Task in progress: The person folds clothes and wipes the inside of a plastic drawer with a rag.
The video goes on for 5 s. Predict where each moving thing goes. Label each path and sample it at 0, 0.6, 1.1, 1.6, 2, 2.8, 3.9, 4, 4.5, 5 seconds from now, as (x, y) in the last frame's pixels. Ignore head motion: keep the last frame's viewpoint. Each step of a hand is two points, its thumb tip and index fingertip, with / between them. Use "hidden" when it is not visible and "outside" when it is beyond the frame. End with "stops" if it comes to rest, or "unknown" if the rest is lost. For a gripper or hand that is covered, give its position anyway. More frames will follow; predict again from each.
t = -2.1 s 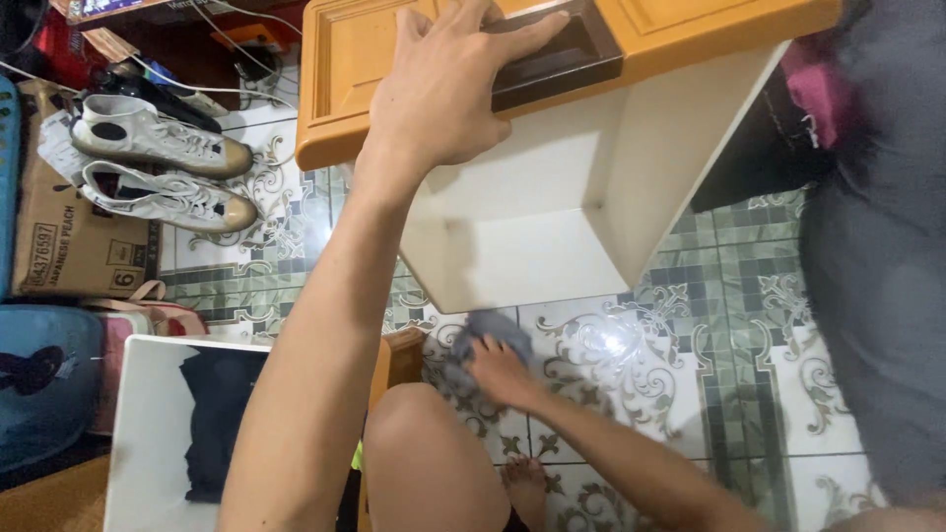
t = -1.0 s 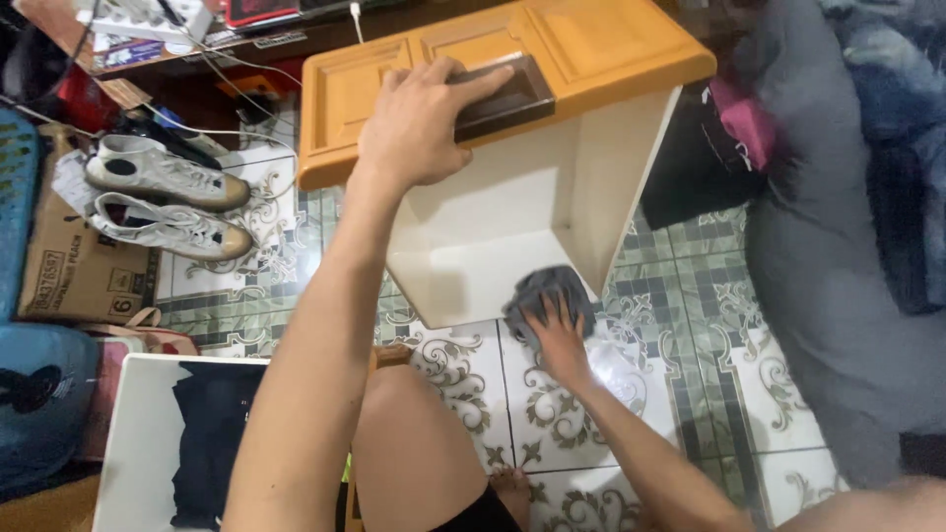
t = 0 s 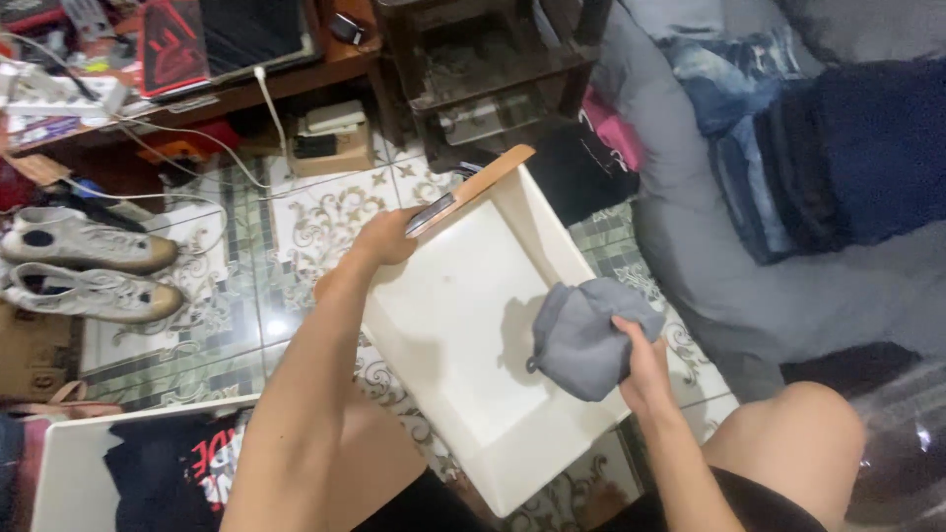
white plastic drawer with orange front: (488, 325) (508, 350) (504, 354) (510, 338) (500, 335) (496, 338) (498, 339) (497, 341) (495, 343) (505, 340)
gray rag: (591, 337) (573, 349) (534, 295) (472, 325) (449, 319) (491, 336) (494, 289) (503, 300) (508, 312) (440, 356)
left hand: (408, 240)/(428, 207) (417, 265)/(431, 241) (445, 267)/(447, 220) (444, 265)/(453, 226) (443, 265)/(451, 229) (449, 261)/(451, 233) stops
right hand: (619, 318)/(619, 306) (618, 324)/(596, 323) (523, 319)/(538, 292) (471, 370)/(458, 336) (446, 344)/(436, 329) (481, 330)/(509, 303) (481, 286)/(507, 248) (486, 298)/(515, 263) (495, 325)/(512, 280) (408, 355)/(407, 352)

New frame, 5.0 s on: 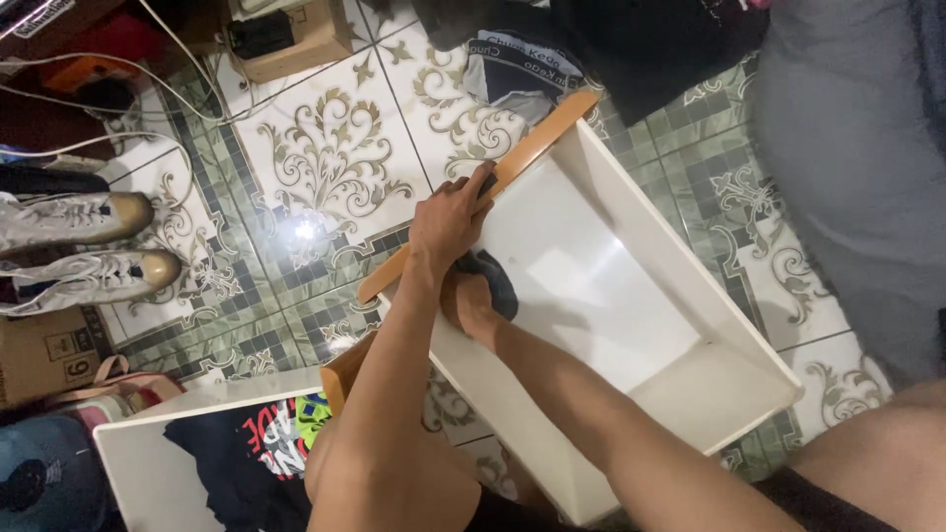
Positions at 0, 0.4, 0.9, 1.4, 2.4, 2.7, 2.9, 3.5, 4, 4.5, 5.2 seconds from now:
white plastic drawer with orange front: (579, 307) (588, 304) (571, 303) (573, 311) (559, 296) (551, 290) (550, 290) (539, 283) (538, 273) (518, 244) (508, 228)
gray rag: (488, 284) (492, 278) (584, 367) (600, 327) (518, 234) (521, 236) (524, 237) (621, 324) (571, 239) (583, 250) (617, 287)
left hand: (489, 203)/(488, 159) (489, 199)/(490, 156) (491, 192)/(490, 153) (497, 190)/(486, 157) (564, 272)/(562, 222) (549, 267)/(535, 206) (551, 230)/(529, 202) (649, 361)/(658, 336) (611, 266)/(615, 237) (633, 274)/(632, 247) (675, 305)/(666, 295)
right hand: (450, 287)/(449, 282) (461, 289)/(450, 272) (573, 396)/(563, 377) (651, 314)/(623, 296) (706, 275)/(722, 228) (725, 293)/(719, 271) (722, 288)/(722, 267) (711, 285)/(710, 278) (709, 277)/(711, 263) (689, 240)/(695, 225) (704, 254)/(712, 245)

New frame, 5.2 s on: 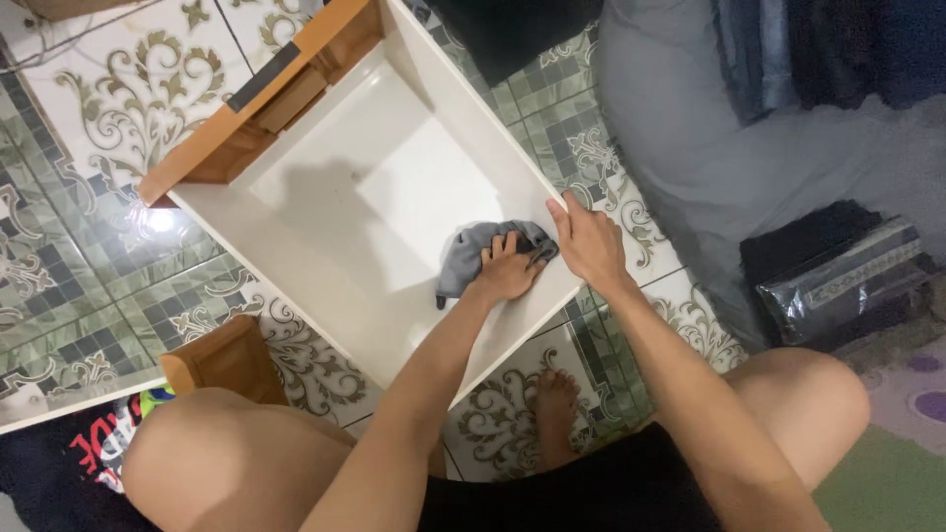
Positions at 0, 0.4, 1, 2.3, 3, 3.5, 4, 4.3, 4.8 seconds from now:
white plastic drawer with orange front: (370, 199) (374, 202) (360, 193) (372, 207) (384, 195) (394, 233) stops
gray rag: (491, 256) (433, 264) (462, 226) (519, 295) (433, 361) (447, 308) (413, 243) (366, 269) (410, 156)
left hand: (543, 266)/(537, 259) (481, 290)/(474, 285) (500, 247)/(508, 231) (585, 305)/(577, 270) (439, 411)/(470, 387) (431, 319)/(437, 286) (395, 244)/(418, 244) (314, 217)/(317, 194) (189, 154)/(183, 115)
right hand: (551, 205)/(560, 199) (550, 205)/(560, 203) (545, 202)/(554, 201) (544, 204)/(547, 190) (540, 208)/(539, 191) (502, 258)/(511, 206) (393, 311)/(429, 223) (376, 251)/(385, 229) (370, 171)/(379, 127)

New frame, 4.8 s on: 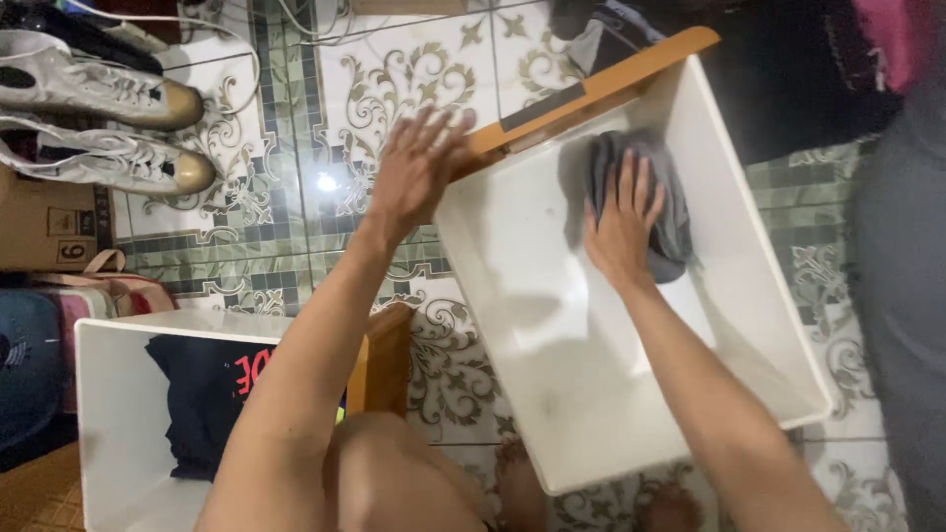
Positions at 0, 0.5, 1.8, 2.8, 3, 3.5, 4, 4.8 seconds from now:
white plastic drawer with orange front: (621, 266) (625, 256) (605, 271) (598, 291) (609, 297) (614, 298) (613, 285) (617, 266)
gray rag: (633, 204) (522, 229) (515, 395) (486, 346) (491, 361) (500, 351) (527, 343) (546, 413)
left hand: (462, 151)/(469, 116) (471, 151)/(486, 114) (455, 145)/(466, 120) (449, 157)/(459, 128) (454, 157)/(460, 122) (488, 221)/(459, 168) (514, 297)/(475, 246) (542, 296)/(512, 235)
right hand: (586, 205)/(613, 167) (468, 212)/(482, 185) (497, 420)/(478, 389) (466, 373)/(443, 332) (476, 392)/(449, 343) (484, 387)/(462, 329) (474, 353)/(475, 315) (540, 477)/(493, 441)

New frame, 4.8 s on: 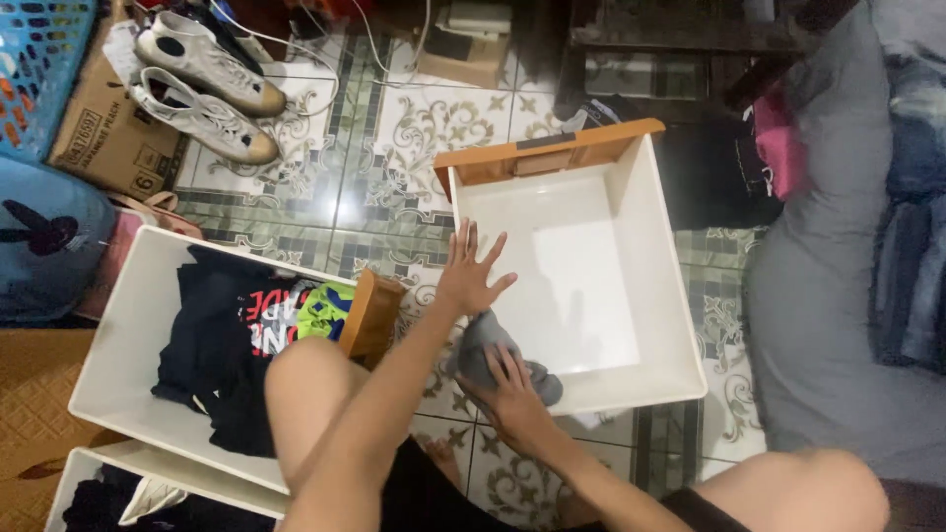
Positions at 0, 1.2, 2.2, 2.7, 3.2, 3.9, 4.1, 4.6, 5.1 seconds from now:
white plastic drawer with orange front: (569, 269) (557, 284) (571, 273) (567, 284) (572, 283) (574, 278) stops
gray rag: (500, 362) (639, 324) (544, 145) (625, 159) (517, 200) (560, 202) (514, 225) (496, 229) (524, 242)
left hand: (514, 276)/(502, 231) (492, 261)/(471, 213) (473, 246)/(453, 199) (476, 251)/(458, 201) (475, 249)/(460, 202) (475, 250)/(460, 205) (483, 254)/(461, 205) (492, 258)/(468, 205) (481, 254)/(466, 203)
right hand: (485, 414)/(456, 374) (667, 303)/(671, 276) (531, 181)/(519, 137) (636, 153)/(657, 117) (537, 228)/(524, 196) (554, 201)/(575, 186) (529, 227)/(535, 205) (480, 223)/(484, 200) (525, 228)/(539, 202)

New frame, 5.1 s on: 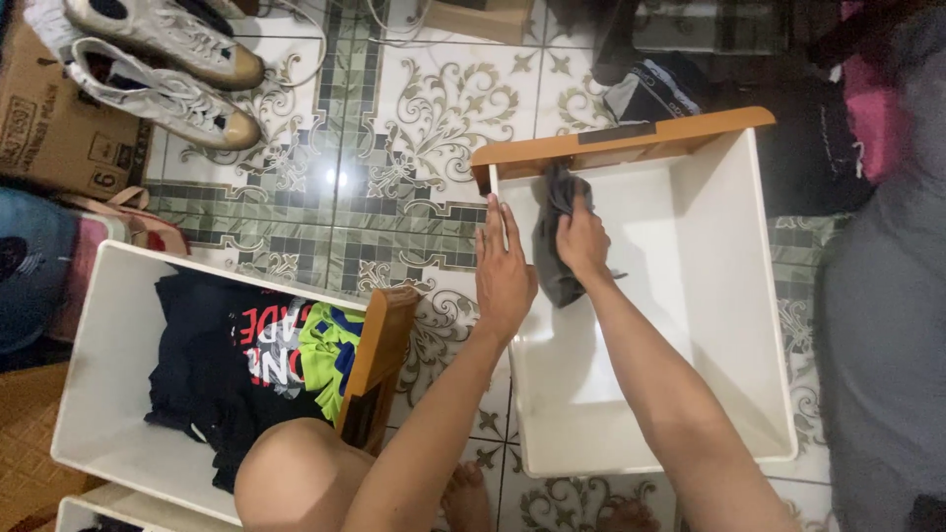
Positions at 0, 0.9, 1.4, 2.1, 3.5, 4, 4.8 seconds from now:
white plastic drawer with orange front: (639, 293) (634, 309) (639, 302) (627, 298) (630, 298) (628, 312) (622, 301)
gray rag: (562, 236) (579, 268) (621, 212) (586, 229) (568, 282) (580, 377) (580, 371)
left hand: (519, 264)/(501, 204) (522, 270)/(502, 208) (523, 272)/(506, 209) (520, 268)/(513, 210) (527, 262)/(523, 212) stops
right hand: (563, 219)/(580, 187) (596, 236)/(593, 215) (639, 184)/(678, 156) (590, 210)/(606, 187) (531, 284)/(527, 250) (575, 415)/(550, 403) (567, 415)/(542, 396)

